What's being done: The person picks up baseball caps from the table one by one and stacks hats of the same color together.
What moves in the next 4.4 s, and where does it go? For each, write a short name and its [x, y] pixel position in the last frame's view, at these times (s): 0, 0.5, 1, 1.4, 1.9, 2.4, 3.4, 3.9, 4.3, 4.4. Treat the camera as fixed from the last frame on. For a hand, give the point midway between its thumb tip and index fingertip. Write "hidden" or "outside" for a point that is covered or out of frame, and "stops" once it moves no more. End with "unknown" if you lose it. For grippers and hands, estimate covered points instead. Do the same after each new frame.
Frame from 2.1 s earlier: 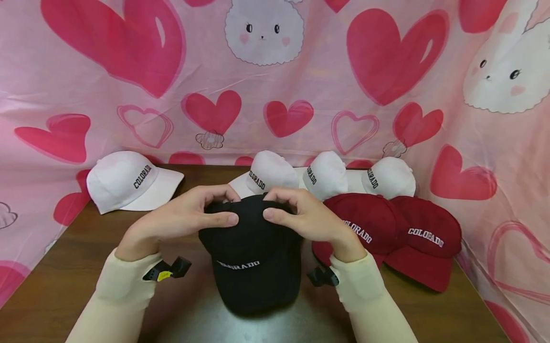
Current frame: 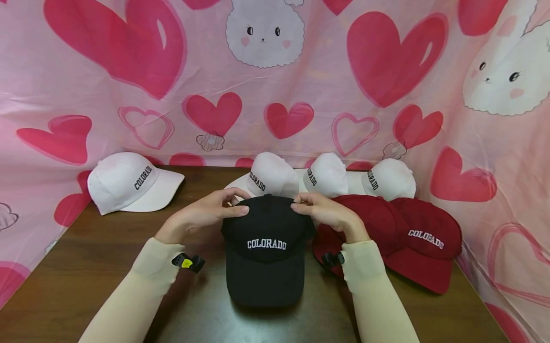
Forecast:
left hand: [247, 206] [243, 208] [245, 208] [246, 208] [248, 207] [247, 207] [235, 199] [195, 172] [163, 160] [156, 159]
right hand: [294, 212] [292, 210] [293, 209] [294, 210] [295, 209] [294, 208] [296, 202] [293, 196] [288, 194] [286, 194]

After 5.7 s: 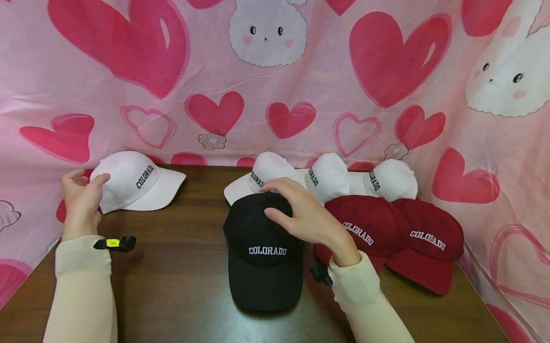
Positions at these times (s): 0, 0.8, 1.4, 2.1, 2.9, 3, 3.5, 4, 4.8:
white baseball cap: [135, 182] [137, 185] [141, 184] [145, 172] [174, 185] [176, 190] [178, 202] [171, 224] [169, 239]
left hand: [89, 170] [97, 178] [108, 171] [113, 151] [139, 160] [144, 164] [140, 176] [135, 193] [133, 205]
right hand: [262, 204] [257, 203] [254, 204] [259, 200] [260, 193] [258, 193] [233, 188] [215, 195] [195, 215]

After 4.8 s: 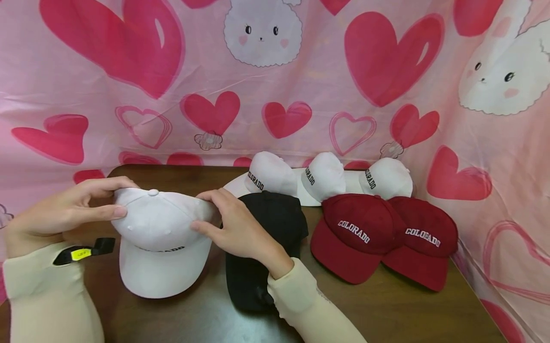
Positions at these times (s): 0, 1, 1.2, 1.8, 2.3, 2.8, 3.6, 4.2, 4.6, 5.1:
white baseball cap: [265, 176] [265, 176] [265, 176] [265, 176] [265, 176] [265, 176] [265, 176] [265, 176] [257, 175] [254, 174]
left hand: [129, 206] [134, 201] [137, 203] [142, 207] [142, 207] [138, 196] [189, 167] [230, 181] stops
right hand: [191, 215] [180, 204] [181, 204] [183, 212] [180, 219] [184, 205] [276, 157] [286, 168] [280, 176] [277, 172]

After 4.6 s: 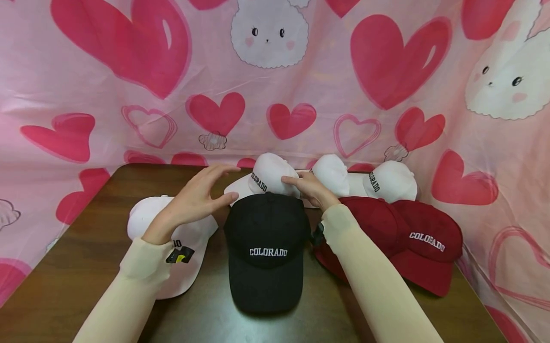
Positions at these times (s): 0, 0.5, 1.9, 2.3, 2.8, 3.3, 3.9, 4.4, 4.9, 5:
white baseball cap: [266, 177] [264, 176] [236, 164] [223, 191] [213, 219] [203, 229] [186, 225] [170, 229] [159, 238] [161, 239]
left hand: [235, 183] [233, 181] [186, 154] [182, 155] [180, 166] [172, 187] [154, 184] [137, 187] [128, 197] [130, 199]
right hand: [284, 177] [281, 174] [264, 145] [247, 164] [237, 181] [228, 188] [212, 185] [196, 189] [186, 201] [186, 203]

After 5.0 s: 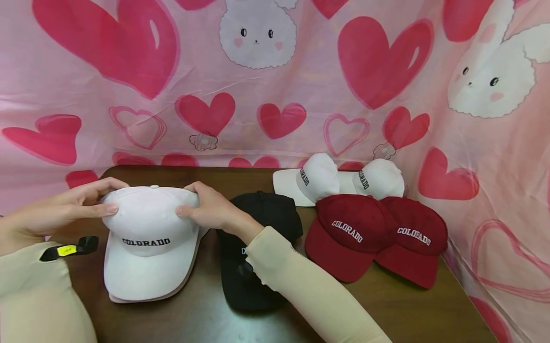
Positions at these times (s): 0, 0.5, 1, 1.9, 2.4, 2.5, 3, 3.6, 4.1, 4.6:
left hand: [119, 201] [123, 206] [128, 209] [129, 202] [125, 195] [126, 190] [155, 172] [207, 173] [234, 182] [252, 183]
right hand: [176, 204] [175, 208] [177, 209] [175, 212] [192, 190] [204, 181] [268, 149] [325, 156] [337, 165] [328, 175]

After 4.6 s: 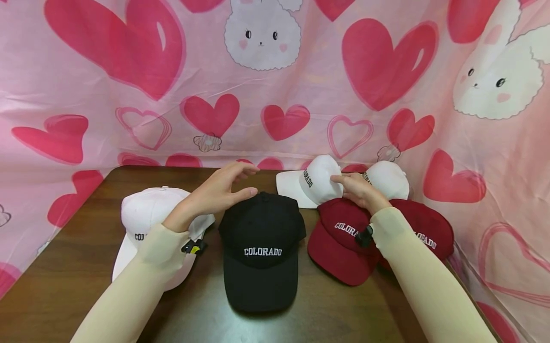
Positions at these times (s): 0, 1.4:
white baseball cap: [314, 182] [320, 146]
left hand: [256, 183] [249, 161]
right hand: [332, 177] [343, 134]

